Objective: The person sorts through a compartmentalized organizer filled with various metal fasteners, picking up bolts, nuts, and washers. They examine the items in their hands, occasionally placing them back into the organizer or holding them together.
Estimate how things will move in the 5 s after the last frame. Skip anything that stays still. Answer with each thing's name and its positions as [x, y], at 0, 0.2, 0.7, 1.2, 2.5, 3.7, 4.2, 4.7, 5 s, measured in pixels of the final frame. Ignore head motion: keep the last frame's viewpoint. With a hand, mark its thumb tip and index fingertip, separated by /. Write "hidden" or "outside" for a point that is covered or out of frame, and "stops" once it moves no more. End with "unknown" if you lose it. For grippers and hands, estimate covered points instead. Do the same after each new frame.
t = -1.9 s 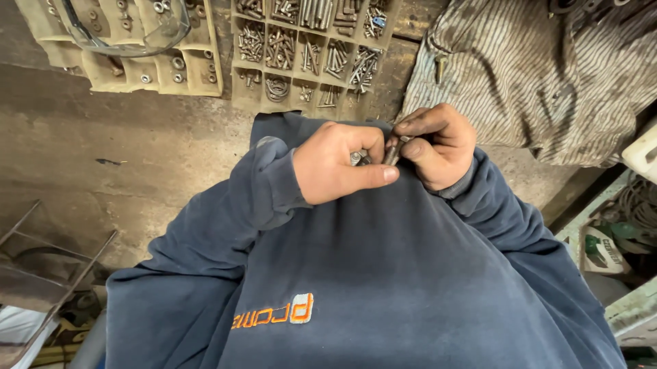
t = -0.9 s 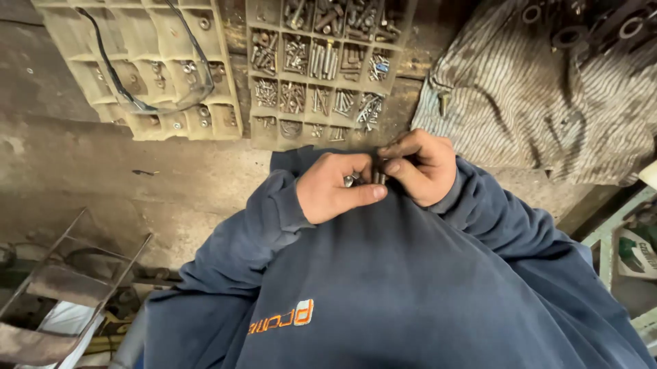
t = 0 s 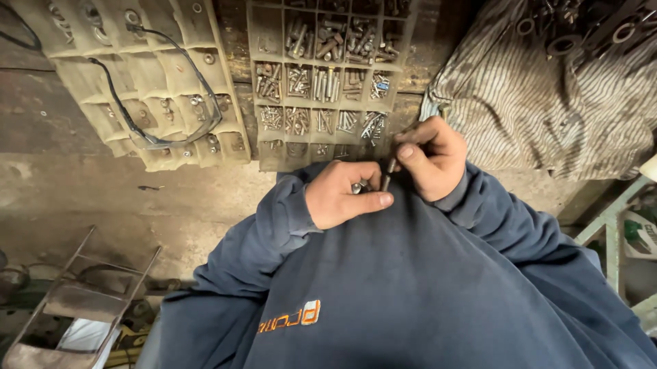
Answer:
silver hex bolt: [385, 182] [379, 181] [384, 198] [390, 193] [371, 156] [366, 160] [362, 167] [365, 174] [376, 181]
handful of steel bolts: [359, 188] [353, 188] [360, 202] [363, 198] [350, 168] [344, 171] [341, 179] [342, 186] [350, 192]
dark steel bolt: [392, 165] [396, 177] [390, 191] [388, 118] hidden hidden hidden hidden hidden
left hand: [389, 203]/[374, 200] [384, 200]/[368, 201] [390, 215]/[376, 214] [392, 210]/[378, 213] [373, 169]/[380, 164] [367, 173]/[375, 168] [364, 181]/[371, 174] [367, 187]/[370, 185] [378, 195]/[372, 194]
right hand: [405, 146]/[407, 144] [409, 160]/[411, 155] [396, 179]/[401, 174] [399, 101]/[409, 102] [411, 62]/[418, 50] [394, 58]/[401, 45] unknown

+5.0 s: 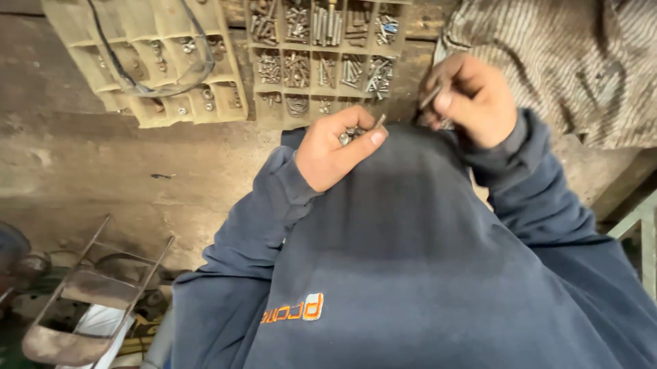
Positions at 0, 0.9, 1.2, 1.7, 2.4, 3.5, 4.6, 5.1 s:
silver hex bolt: [380, 121] [400, 149] [397, 147] [395, 148] [396, 152] [390, 147] [391, 143] [383, 91]
handful of steel bolts: [350, 134] [369, 155] [369, 153] [371, 153] [374, 159] [377, 157] [377, 152] [348, 104]
dull steel hex bolt: [429, 97] [408, 144] [403, 139] [401, 143] [401, 148] [400, 139] [400, 136] [408, 95]
left hand: [381, 135]/[375, 138] [401, 163]/[391, 166] [401, 162]/[386, 169] [407, 166]/[408, 168] [411, 171]/[408, 168] [407, 163]/[410, 156] [409, 159]/[390, 153] [378, 96]/[387, 88]
right hand: [439, 93]/[436, 88] [416, 142]/[420, 137] [411, 138]/[411, 135] [408, 140]/[410, 137] [407, 145]/[408, 142] [406, 138]/[409, 135] [408, 133]/[405, 128] [408, 102]/[411, 93]

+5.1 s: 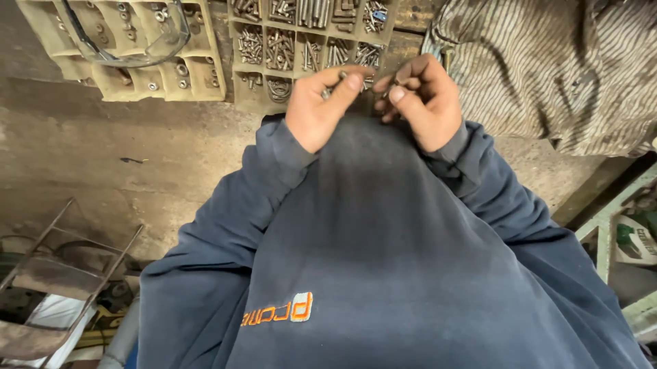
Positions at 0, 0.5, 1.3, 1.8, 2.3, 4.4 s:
silver hex bolt: [366, 79] [377, 55] [316, 89] [344, 114] [390, 108] hidden
handful of steel bolts: [331, 90] [340, 80] [315, 114] [331, 133] [346, 121] [299, 143]
left hand: [361, 83]/[371, 77] [368, 65]/[380, 47] [261, 72]/[327, 62] [290, 91]/[354, 69] [320, 81]/[375, 59] [304, 127]/[317, 106]
right hand: [392, 93]/[395, 84] [382, 75]/[386, 65] [359, 131]/[366, 98] [351, 136]/[347, 97] [379, 126]/[397, 90] unknown

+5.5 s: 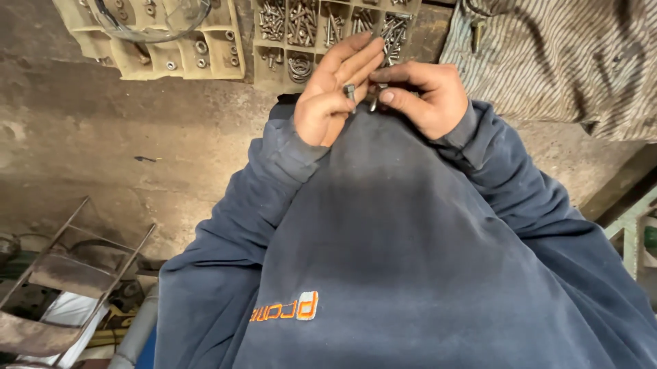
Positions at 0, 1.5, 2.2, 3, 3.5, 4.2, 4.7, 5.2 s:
silver hex bolt: [377, 98] [372, 107] [372, 88] [375, 99] [395, 88] [432, 51] [440, 46] [471, 57]
left hand: [346, 97]/[362, 37] [373, 115]/[365, 113] [358, 96]/[360, 103] [359, 104]/[348, 102] [340, 36]/[328, 47] unknown
right hand: [384, 95]/[379, 80] [384, 114]/[385, 97] [375, 98]/[383, 75] [377, 110]/[396, 100] [399, 98]/[415, 90] [437, 60]/[441, 47] [444, 56]/[449, 44] [468, 62]/[494, 61]

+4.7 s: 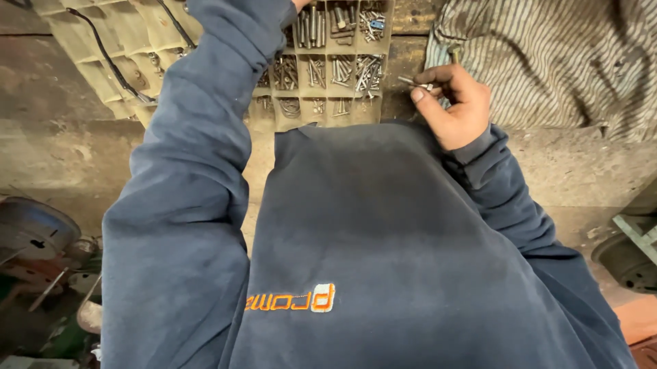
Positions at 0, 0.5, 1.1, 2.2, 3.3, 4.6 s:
silver hex bolt: [414, 83] [437, 98] [403, 128] [421, 96] hidden [356, 98]
handful of steel bolts: hidden hidden [335, 124] hidden [289, 93] hidden
right hand: [418, 92]/[423, 79] [434, 103]/[460, 100] [407, 152]/[434, 137] [429, 114]/[448, 111] [368, 30]/[367, 20] [363, 109]/[360, 90]

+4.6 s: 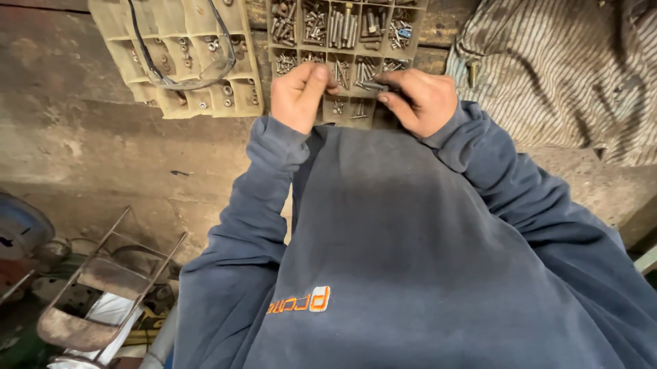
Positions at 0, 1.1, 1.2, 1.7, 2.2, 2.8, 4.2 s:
silver hex bolt: [376, 86] [384, 83] [396, 78] [387, 80] [406, 77] [413, 117] [413, 110]
right hand: [382, 98]/[380, 78] [387, 94]/[389, 76] [397, 91]/[401, 72] [389, 90]/[391, 71] [418, 80]/[420, 60] [428, 117]/[431, 101] [425, 107]/[426, 93]

